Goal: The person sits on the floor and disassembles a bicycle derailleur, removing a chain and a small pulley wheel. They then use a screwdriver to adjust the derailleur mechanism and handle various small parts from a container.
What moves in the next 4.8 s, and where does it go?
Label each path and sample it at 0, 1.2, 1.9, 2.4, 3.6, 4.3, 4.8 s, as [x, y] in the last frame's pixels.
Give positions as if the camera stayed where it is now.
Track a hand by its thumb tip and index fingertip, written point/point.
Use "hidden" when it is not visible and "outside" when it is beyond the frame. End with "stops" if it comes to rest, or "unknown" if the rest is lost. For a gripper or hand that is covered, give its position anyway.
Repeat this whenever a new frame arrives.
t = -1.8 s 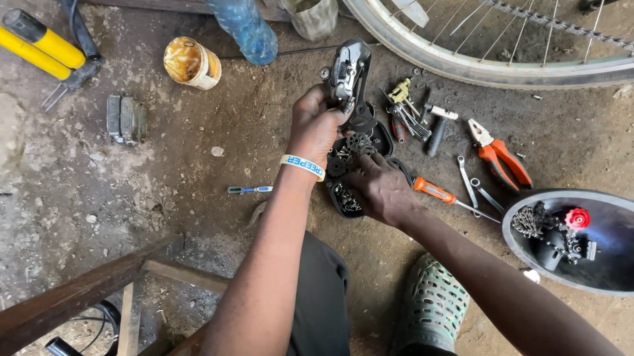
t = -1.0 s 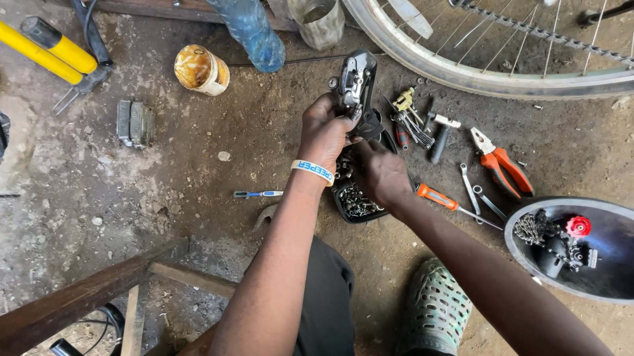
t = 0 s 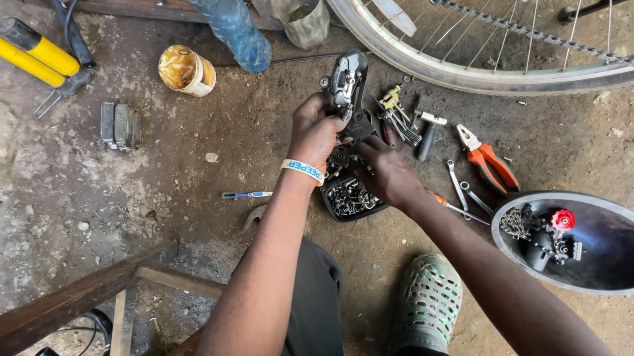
grey perforated pulley wheel: hidden hidden hidden hidden hidden [387, 142] [397, 122]
right hand: [351, 170]/[346, 153] [335, 179]/[338, 163] [352, 190]/[345, 164] [354, 166]/[365, 150] [348, 158]/[353, 155] [398, 141]/[397, 140] [410, 127]/[406, 125]

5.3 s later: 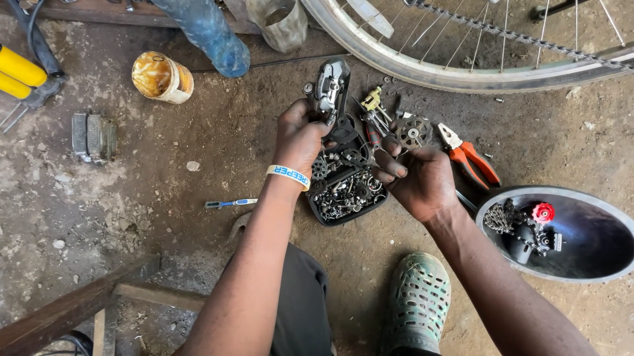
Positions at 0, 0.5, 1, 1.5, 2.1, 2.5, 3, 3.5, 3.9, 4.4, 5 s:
silver and black rear derailleur: [331, 94] [332, 95] [332, 95] [332, 96] [329, 97] [331, 102] [343, 156] [341, 156] [368, 162] stops
grey perforated pulley wheel: [412, 133] [405, 138] [392, 143] [389, 145] [370, 171] [374, 149] [400, 162] [425, 171] [421, 181] [430, 183] [437, 188]
black pulley wheel: hidden hidden hidden hidden hidden hidden hidden hidden hidden [438, 179] [446, 190]
left hand: [328, 126]/[331, 107] [331, 124]/[332, 108] [330, 124]/[330, 108] [331, 121]/[331, 107] [330, 125]/[330, 110] [327, 128]/[330, 113] [316, 157]/[324, 144] [314, 146]/[321, 142] [351, 140]/[349, 135] [416, 188]/[426, 169] [433, 197]/[458, 171]
right hand: [402, 147]/[397, 139] [389, 154]/[385, 127] [376, 160]/[380, 122] [377, 164]/[376, 123] [361, 177]/[362, 159] [349, 155]/[356, 142] [405, 155]/[400, 147] [432, 178]/[431, 153] [428, 187]/[431, 171] [467, 207]/[463, 190] [516, 205]/[530, 190]

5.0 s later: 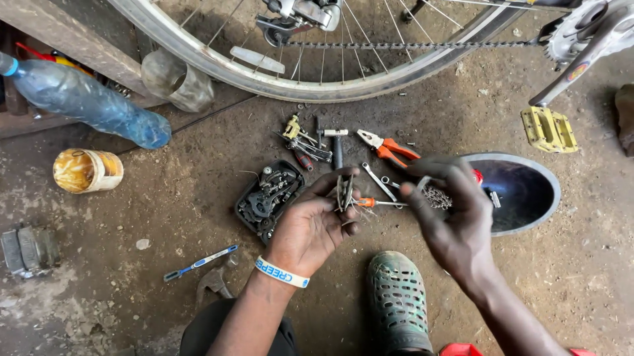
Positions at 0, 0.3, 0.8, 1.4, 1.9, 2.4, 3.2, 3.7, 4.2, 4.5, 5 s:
grey perforated pulley wheel: [342, 193] [348, 199] [356, 210] [335, 201] [356, 208] [355, 210] [333, 188] [333, 192] [348, 187] stops
orange-handled screwdriver: [371, 203] [371, 203] [371, 203] [371, 203] [371, 203] [371, 203] [367, 205] [381, 184] [452, 183] [444, 190] [448, 208]
thin bent wire: hidden hidden hidden hidden hidden hidden [350, 164] [344, 181] [373, 174] [377, 169] [378, 178]
left hand: [339, 202]/[356, 172] [348, 207]/[360, 174] [352, 236]/[370, 182] [339, 209]/[345, 192] [345, 209]/[348, 204] [355, 219]/[348, 212] [325, 196]/[323, 195] [326, 199]/[323, 198] [341, 196]/[341, 195] [341, 197]/[342, 194] [347, 196]/[344, 196]
right hand: [401, 187]/[407, 171] [360, 207]/[369, 199] [362, 219]/[368, 216] [374, 203]/[368, 207] [367, 196]/[365, 196] [363, 204]/[362, 204] [400, 215]/[381, 199] [375, 205]/[376, 205] [405, 183]/[399, 185] [394, 187]/[389, 187] [401, 195]/[396, 193]

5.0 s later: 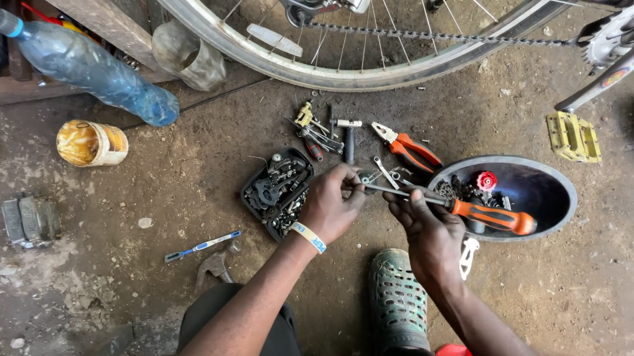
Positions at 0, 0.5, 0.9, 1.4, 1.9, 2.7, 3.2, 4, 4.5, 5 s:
grey perforated pulley wheel: [364, 181] [368, 191] [372, 201] hidden hidden [347, 195] [348, 200] [329, 187] [336, 179] [350, 186]
black pulley wheel: hidden hidden hidden hidden hidden hidden hidden [334, 179] [337, 168] [346, 170]
orange-handled screwdriver: [464, 210] [450, 206] [493, 246] [413, 293] [538, 265] [450, 240] [446, 229] [453, 172] [379, 178] [375, 183]
thin bent wire: [392, 173] [403, 174] [398, 177] hidden hidden [371, 175] hidden hidden hidden hidden
left hand: [358, 189]/[355, 188] [378, 193]/[378, 184] [378, 175]/[380, 190] [374, 184]/[361, 202] [291, 153]/[292, 157] [352, 172]/[366, 181] [359, 177]/[363, 193] [329, 164]/[344, 177] [330, 170]/[354, 158] [339, 184]/[362, 157]
right hand: [415, 192]/[410, 190] [415, 194]/[405, 187] [404, 213]/[397, 222] [364, 249]/[358, 244] [497, 192]/[475, 214] [387, 189]/[385, 187] [375, 187]/[372, 184] [398, 153]/[398, 157] [372, 195]/[381, 177] [378, 186]/[386, 170]

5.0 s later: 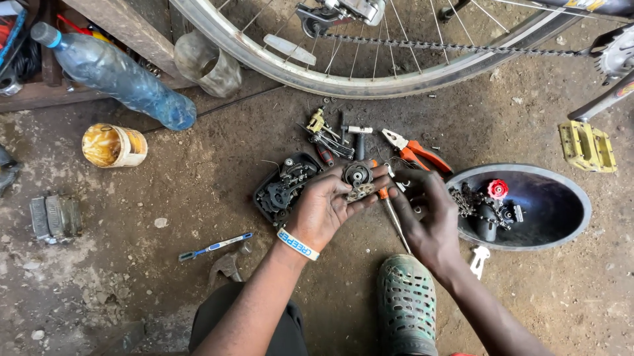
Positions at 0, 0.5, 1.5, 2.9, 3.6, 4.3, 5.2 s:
grey perforated pulley wheel: [361, 191] [365, 202] [414, 182] [366, 179] [373, 176] [386, 191] [375, 212]
black pulley wheel: [358, 175] [365, 179] [368, 181] [343, 179] [351, 177] [365, 189] [381, 188]
left hand: [350, 188]/[373, 163] [363, 188]/[377, 169] [382, 190]/[388, 166] [368, 181]/[361, 172] [374, 184]/[369, 167] [391, 198]/[383, 178] [369, 183]/[393, 174]
right hand: [389, 191]/[397, 176] [369, 206]/[369, 198] [410, 186]/[420, 183] [376, 199]/[375, 201] [395, 184]/[392, 180] [398, 191]/[394, 189] [387, 234]/[384, 240]

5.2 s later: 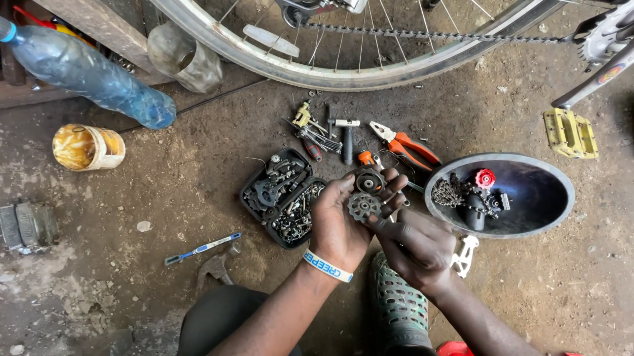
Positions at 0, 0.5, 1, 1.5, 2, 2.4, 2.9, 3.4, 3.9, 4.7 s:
grey perforated pulley wheel: [364, 207] [357, 207] [371, 225] hidden hidden hidden hidden [466, 221] [459, 217] [392, 209]
black pulley wheel: [369, 182] [368, 174] [389, 196] [389, 193] [391, 193] [393, 193] [466, 202] [491, 200] [493, 194] [418, 185]
left hand: [356, 177]/[380, 167] [360, 180]/[377, 163] [386, 190]/[406, 181] [381, 195]/[401, 182] [395, 195]/[415, 177] [394, 191]/[404, 194] [468, 207]/[474, 209] [482, 199]/[497, 200] [466, 191]/[482, 189] [403, 183]/[407, 175]
right hand: [375, 229]/[373, 236] [368, 235]/[366, 223] [412, 171]/[403, 187] [401, 180]/[390, 188] [408, 184]/[393, 185] [486, 190]/[466, 189] [567, 196]/[515, 194] [617, 186]/[553, 195] [505, 198]/[516, 183] [441, 202]/[439, 194]

